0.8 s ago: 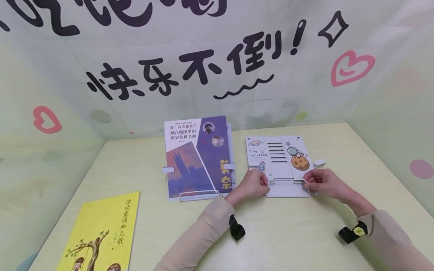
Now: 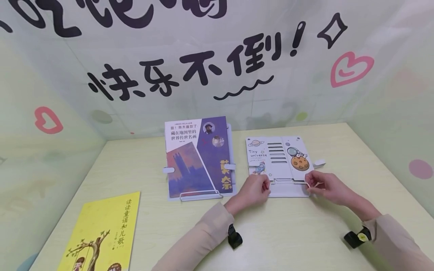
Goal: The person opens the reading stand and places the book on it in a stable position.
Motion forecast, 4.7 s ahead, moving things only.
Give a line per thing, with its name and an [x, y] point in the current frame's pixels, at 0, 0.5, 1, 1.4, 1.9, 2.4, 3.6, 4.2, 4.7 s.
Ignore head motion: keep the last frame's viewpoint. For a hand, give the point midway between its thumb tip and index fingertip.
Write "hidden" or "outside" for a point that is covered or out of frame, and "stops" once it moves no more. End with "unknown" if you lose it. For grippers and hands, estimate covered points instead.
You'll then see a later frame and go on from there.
white astronaut-print reading stand: [279, 160] [279, 161] [279, 161] [278, 161] [279, 161] [279, 161] [285, 155] [288, 156] [292, 159]
left hand: [261, 190] [262, 192] [264, 192] [258, 167] [248, 153] [245, 154] [246, 143] [248, 143] [249, 147]
right hand: [300, 188] [301, 191] [302, 189] [298, 168] [297, 152] [298, 150] [309, 139] [318, 142] [325, 147]

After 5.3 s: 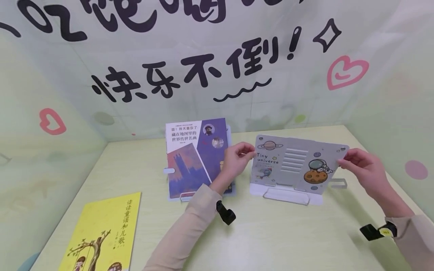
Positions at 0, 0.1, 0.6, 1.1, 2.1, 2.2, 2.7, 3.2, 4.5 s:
white astronaut-print reading stand: [294, 164] [295, 165] [294, 167] [284, 168] [276, 165] [275, 165] [274, 164] [270, 164] [269, 165]
left hand: [250, 151] [251, 149] [255, 140] [255, 133] [263, 130] [264, 130] [267, 153] [267, 167] [268, 171]
right hand: [332, 161] [334, 165] [333, 179] [308, 187] [277, 185] [277, 185] [273, 186] [269, 186] [281, 187]

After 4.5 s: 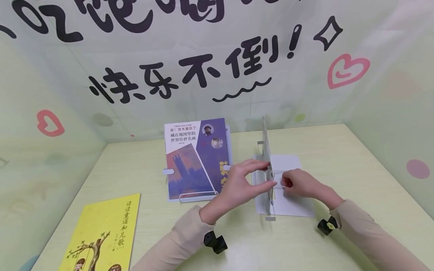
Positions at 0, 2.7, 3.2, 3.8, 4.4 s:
white astronaut-print reading stand: [269, 166] [299, 170] stops
left hand: [267, 173] [290, 156] [281, 142] [283, 141] [273, 139]
right hand: [281, 187] [301, 187] [291, 200] [289, 203] [300, 201]

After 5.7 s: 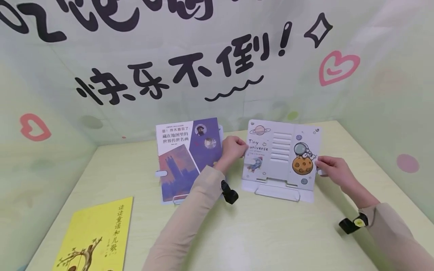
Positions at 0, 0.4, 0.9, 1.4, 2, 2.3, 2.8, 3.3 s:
white astronaut-print reading stand: [281, 156] [275, 152] [272, 150] stops
left hand: [240, 147] [235, 150] [232, 149] [232, 149] [217, 158] [193, 167] [149, 188] [119, 210]
right hand: [309, 160] [303, 153] [298, 149] [298, 149] [294, 141] [264, 150] [222, 172] [186, 203]

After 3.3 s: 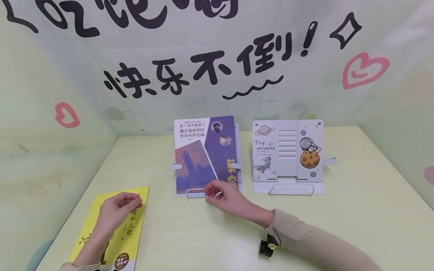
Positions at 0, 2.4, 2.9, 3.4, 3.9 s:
yellow children's book: [113, 231] [110, 232] [113, 221] [139, 198] [184, 171]
right hand: [199, 197] [131, 227] [135, 218] [165, 184] [210, 161]

